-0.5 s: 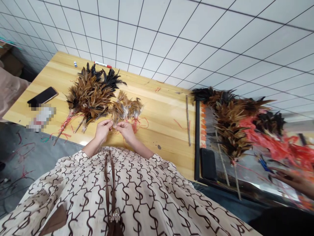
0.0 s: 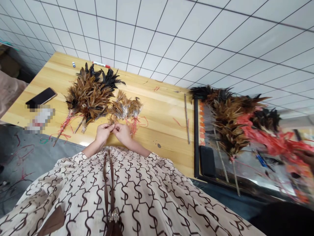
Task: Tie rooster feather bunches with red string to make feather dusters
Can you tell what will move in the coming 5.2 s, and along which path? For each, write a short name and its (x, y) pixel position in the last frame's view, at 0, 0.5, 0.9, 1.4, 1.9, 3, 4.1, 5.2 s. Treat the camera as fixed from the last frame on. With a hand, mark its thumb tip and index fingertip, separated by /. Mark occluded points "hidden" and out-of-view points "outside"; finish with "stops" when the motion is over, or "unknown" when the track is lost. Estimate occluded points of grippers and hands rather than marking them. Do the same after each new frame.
small tan feather bunch: (112, 121) (106, 122) (112, 124) (100, 123) (104, 123) (104, 123) (109, 121) (109, 121)
left hand: (118, 124)/(113, 128) (110, 121)/(107, 124) (112, 127)/(111, 127) (101, 123)/(100, 124) unknown
right hand: (112, 128)/(112, 132) (124, 125)/(123, 127) (119, 124)/(119, 126) (109, 121)/(109, 121) (109, 127)/(108, 127) (127, 113)/(127, 115) (127, 114)/(128, 116) (112, 127)/(112, 131)

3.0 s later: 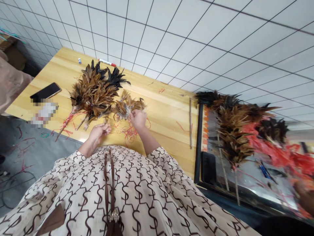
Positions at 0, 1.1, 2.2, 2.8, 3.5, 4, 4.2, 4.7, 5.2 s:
small tan feather bunch: (107, 122) (112, 120) (112, 120) (117, 121) (121, 121) (121, 121) (124, 120) (123, 121) (121, 122)
left hand: (110, 124)/(108, 125) (113, 122)/(112, 122) (117, 122)/(112, 124) (119, 126)/(116, 124) (106, 114)/(111, 120) (111, 115)/(114, 119) (117, 124)/(118, 122) (114, 126)/(115, 129) (118, 128)/(115, 130)
right hand: (130, 113)/(130, 115) (131, 114)/(132, 116) (115, 127)/(114, 130) (112, 126)/(115, 130) (114, 123)/(116, 124) (112, 123)/(115, 126) (114, 121)/(117, 125) (115, 120)/(117, 125) (111, 126)/(116, 128)

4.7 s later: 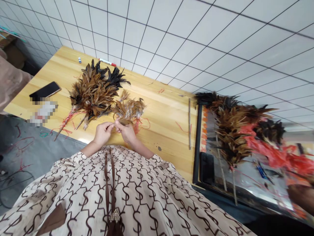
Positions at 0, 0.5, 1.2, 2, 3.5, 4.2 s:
small tan feather bunch: (123, 121) (121, 122) (121, 121) (121, 122) (104, 111) (104, 114)
left hand: (114, 126)/(114, 129) (117, 127)/(114, 130) (116, 127)/(114, 125) (116, 126)/(116, 128) (106, 121)/(103, 123) (106, 125)/(103, 126)
right hand: (114, 120)/(117, 124) (111, 125)/(116, 128) (114, 120)/(116, 124) (111, 122)/(116, 128) (125, 117)/(128, 121) (118, 131)/(115, 133)

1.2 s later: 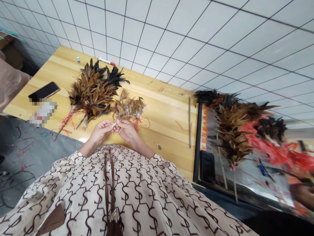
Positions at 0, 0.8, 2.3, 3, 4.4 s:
small tan feather bunch: (120, 121) (121, 121) (103, 111) (103, 114) (114, 120)
piece of red string: hidden hidden hidden (117, 125) (112, 133)
left hand: (115, 126)/(113, 125) (115, 126)/(115, 128) (105, 121)/(103, 123) (105, 125)/(103, 125) (110, 127)/(110, 130)
right hand: (113, 119)/(115, 124) (111, 122)/(115, 127) (124, 117)/(127, 120) (118, 130)/(115, 132) (111, 134)/(112, 133)

